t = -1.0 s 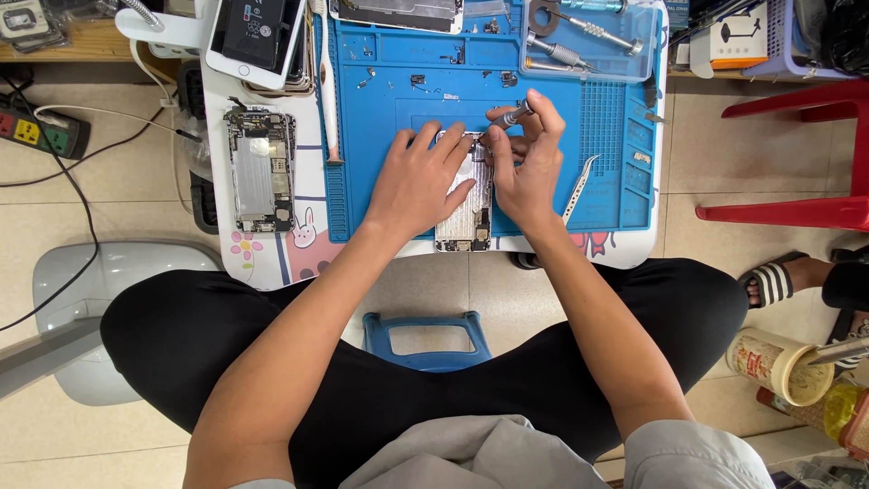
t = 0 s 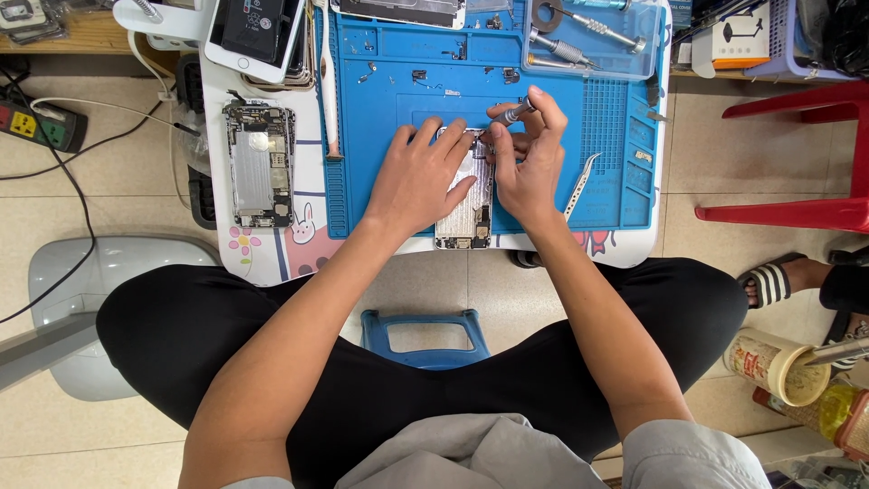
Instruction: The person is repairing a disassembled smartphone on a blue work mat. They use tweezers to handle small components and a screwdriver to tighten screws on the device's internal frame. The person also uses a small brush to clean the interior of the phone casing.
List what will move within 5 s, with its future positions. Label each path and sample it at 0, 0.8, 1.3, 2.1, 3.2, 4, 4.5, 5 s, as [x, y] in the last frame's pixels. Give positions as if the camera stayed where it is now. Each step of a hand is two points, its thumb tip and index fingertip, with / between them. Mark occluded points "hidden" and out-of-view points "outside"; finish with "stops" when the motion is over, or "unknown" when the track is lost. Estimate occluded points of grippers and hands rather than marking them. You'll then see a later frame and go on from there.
silver precision screwdriver with dark tip: [511, 115] [497, 121] [490, 125] [495, 121] [495, 118] [590, 107] [635, 53] [596, 30]
right hand: [500, 127]/[529, 94] [501, 120]/[508, 102] [491, 116]/[496, 108] [497, 107]/[504, 101] [490, 113]/[494, 113] [601, 86]/[615, 70] [665, 52]/[674, 52] [612, 38]/[607, 22]

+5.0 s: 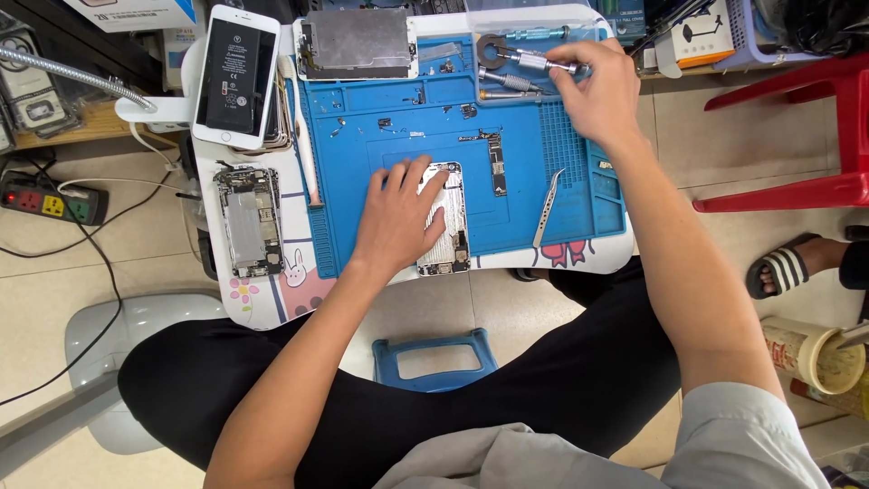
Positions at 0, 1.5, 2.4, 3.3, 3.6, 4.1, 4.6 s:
left hand: [443, 207]/[445, 173] [443, 211]/[434, 171] [441, 211]/[432, 174] [441, 210]/[436, 182] [443, 209]/[435, 186] [503, 326]/[507, 347] [544, 402]/[547, 431]
right hand: [554, 67]/[548, 53] [446, 182]/[452, 171] [449, 182]/[450, 172] [500, 188]/[501, 180] [546, 212]/[562, 208] [518, 249]/[463, 259] [544, 424]/[515, 377]

